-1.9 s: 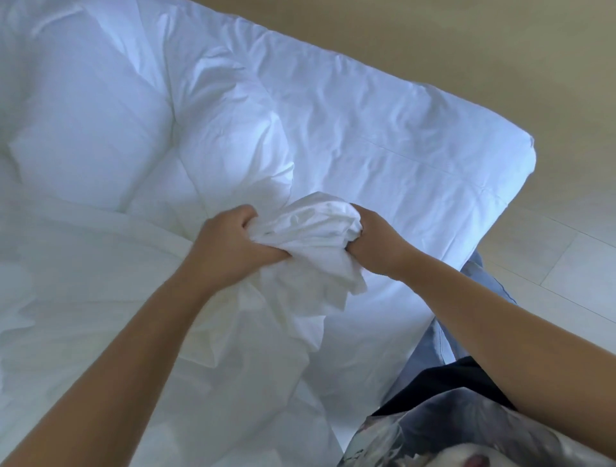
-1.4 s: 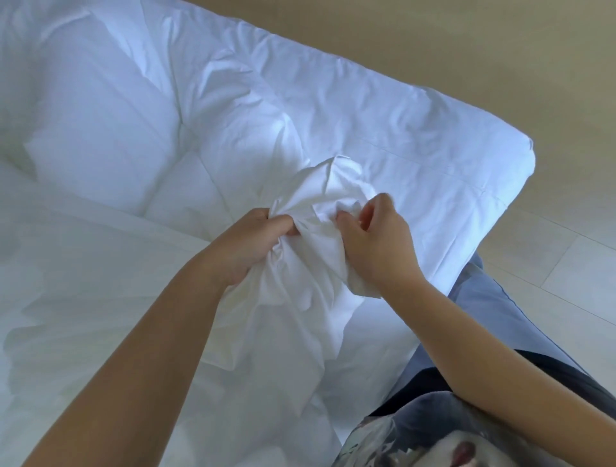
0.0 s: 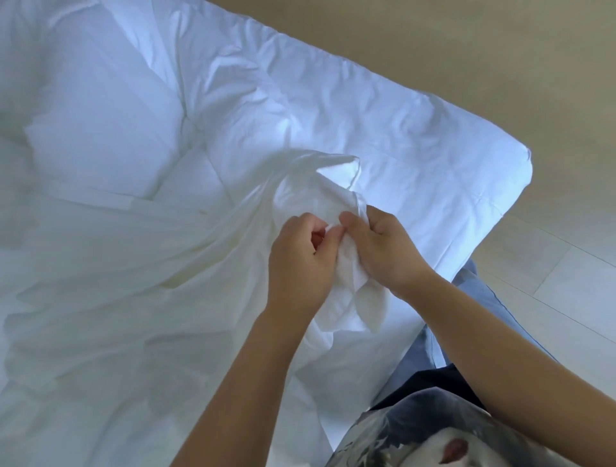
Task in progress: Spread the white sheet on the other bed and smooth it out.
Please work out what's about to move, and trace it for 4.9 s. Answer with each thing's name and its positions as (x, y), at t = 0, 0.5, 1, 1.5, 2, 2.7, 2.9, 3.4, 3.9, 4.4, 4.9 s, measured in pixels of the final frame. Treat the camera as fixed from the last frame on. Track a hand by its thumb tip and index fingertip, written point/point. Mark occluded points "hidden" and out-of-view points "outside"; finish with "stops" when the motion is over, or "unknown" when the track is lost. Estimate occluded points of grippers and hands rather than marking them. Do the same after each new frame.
white sheet (duvet cover): (173, 308) (178, 313) (200, 318) (232, 321) (256, 323) (161, 420) outside outside outside hidden hidden
left hand: (337, 223)/(325, 238) (336, 241)/(329, 252) (329, 247)/(333, 273) (379, 279)/(354, 284) (352, 271)/(356, 271) (280, 239)/(305, 250) (233, 255)/(251, 261) (293, 223)/(287, 229) (316, 267)/(314, 285) unknown
right hand: (343, 211)/(348, 240) (330, 209)/(317, 229) (347, 224)/(334, 246) (364, 259)/(367, 266) (361, 262)/(363, 257) (309, 213)/(338, 270) (302, 194)/(384, 248) (316, 131)/(347, 190) (262, 254)/(262, 257) unknown

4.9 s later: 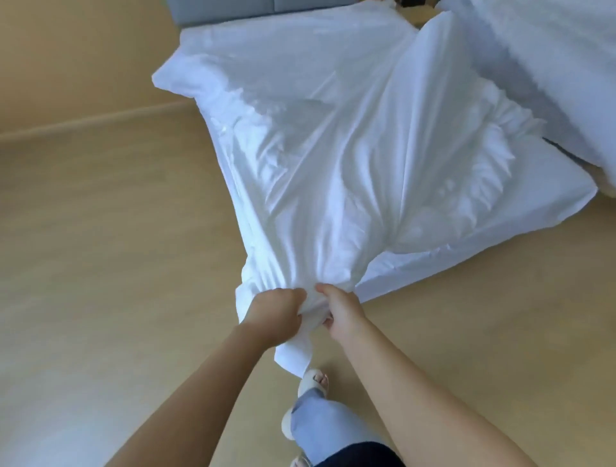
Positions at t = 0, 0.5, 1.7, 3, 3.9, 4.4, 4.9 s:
white sheet (duvet cover): (332, 154) (374, 170) (389, 172) (468, 137) (491, 100) (581, 57) outside
left hand: (296, 307)/(298, 305) (300, 309)/(305, 304) (423, 200)/(420, 198) (532, 146)/(521, 143) (511, 105)/(504, 119) (573, 69)/(570, 66) outside
right hand: (313, 286)/(317, 283) (372, 297)/(370, 297) (445, 195)/(434, 187) (536, 147)/(530, 144) (532, 110)/(535, 105) outside outside

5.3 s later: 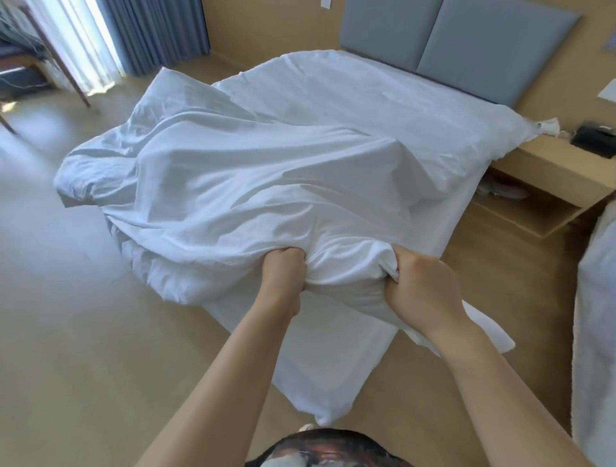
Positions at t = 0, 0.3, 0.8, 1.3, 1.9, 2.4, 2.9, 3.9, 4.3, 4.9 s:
white sheet (duvet cover): (279, 173) (274, 197) (225, 294) (262, 280) (339, 242) (355, 201) (377, 194) (320, 211) (333, 204) (317, 206)
left hand: (299, 264)/(301, 254) (299, 271)/(275, 280) (270, 389)/(299, 398) (260, 408)/(253, 406) (320, 350)/(292, 339) (406, 252)/(388, 235) (384, 202)/(389, 212) (340, 198)/(322, 202) (343, 206)/(344, 214) (341, 194)/(322, 196)
right hand: (400, 271)/(391, 273) (432, 310)/(443, 329) outside outside/(313, 452) (419, 344)/(413, 341) (430, 242)/(423, 239) (406, 206)/(401, 209) (339, 192)/(340, 193) (363, 217)/(355, 205) (328, 195)/(331, 195)

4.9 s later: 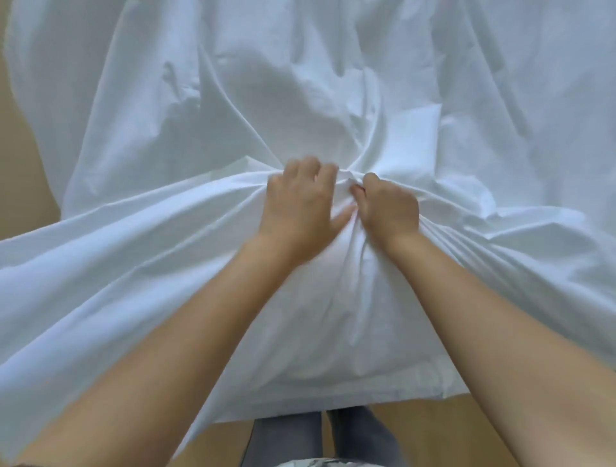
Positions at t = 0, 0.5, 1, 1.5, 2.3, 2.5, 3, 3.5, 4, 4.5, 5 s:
white sheet (duvet cover): (308, 183) (321, 206) (315, 205) (277, 158) (251, 173) (249, 159) (293, 173) (331, 196) (583, 410) outside (537, 455)
left hand: (353, 206)/(325, 174) (331, 276)/(297, 292) (357, 257)/(288, 212) (238, 110)/(209, 125) (221, 211)/(202, 258) (228, 150)/(184, 191) (316, 279)/(303, 197) (296, 296)/(307, 269) outside outside outside
right hand: (355, 176)/(369, 180) (328, 303)/(340, 276) (415, 136)/(405, 159) (275, 230)/(298, 181) (321, 192)/(320, 210) (348, 143)/(340, 163) (317, 174)/(323, 185) (442, 281)/(424, 287) outside outside outside

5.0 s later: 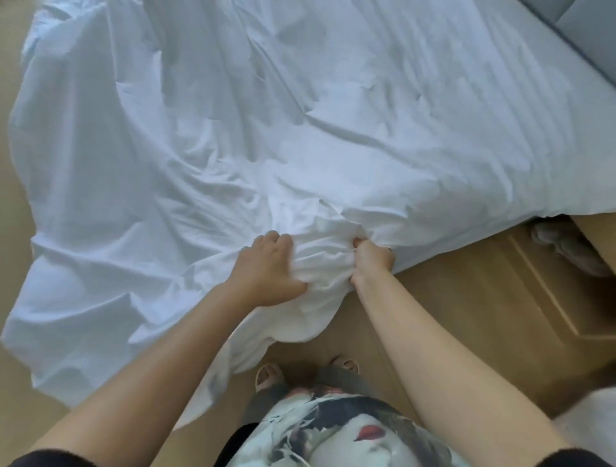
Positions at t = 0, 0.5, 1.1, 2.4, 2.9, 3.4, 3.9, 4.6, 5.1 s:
white sheet (duvet cover): (279, 164) (340, 146) (367, 115) (388, 79) (369, 87) (365, 87) (363, 98) (425, 106) (492, 128)
left hand: (304, 276)/(289, 253) (380, 178)/(365, 193) (367, 99)/(351, 101) (372, 48)/(372, 67) (401, 139)/(388, 157) (364, 52)/(353, 63) (400, 161)/(388, 164) (484, 182)/(489, 145) (507, 189)/(503, 175)
right hand: (351, 243)/(356, 240) (410, 208)/(390, 202) (406, 174)/(390, 180) (416, 166)/(418, 176) (393, 138)/(416, 168) (390, 148)/(410, 164) (384, 170)/(407, 169) (528, 183)/(514, 195) (553, 182)/(543, 183)

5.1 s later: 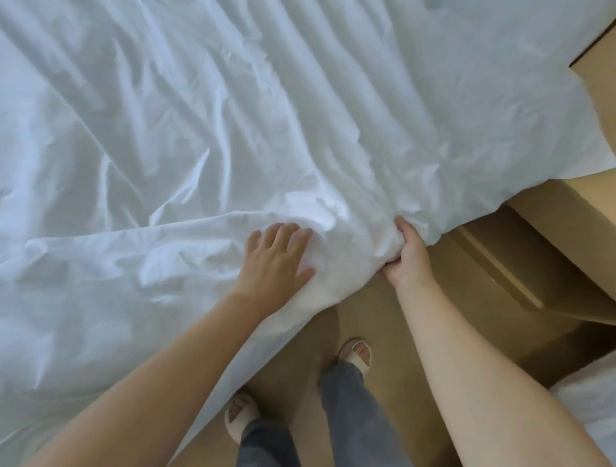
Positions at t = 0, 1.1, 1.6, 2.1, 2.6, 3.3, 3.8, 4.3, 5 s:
white sheet (duvet cover): (250, 164) (271, 71) (290, 74) (330, 2) (341, 20) (272, 31) (306, 44) (310, 44) (315, 70)
left hand: (306, 270)/(300, 239) (273, 80)/(273, 90) (300, 87)/(300, 99) outside/(407, 13) (456, 34)/(417, 49) (328, 40)/(316, 26) (428, 72)/(398, 85) (424, 71)/(400, 68) (363, 86)/(351, 96)
right hand: (390, 214)/(380, 214) (434, 95)/(434, 121) (448, 131)/(455, 134) outside (543, 103)/(526, 100) (499, 99)/(503, 115) (465, 110)/(471, 120) (465, 107)/(456, 126) (534, 96)/(508, 133)

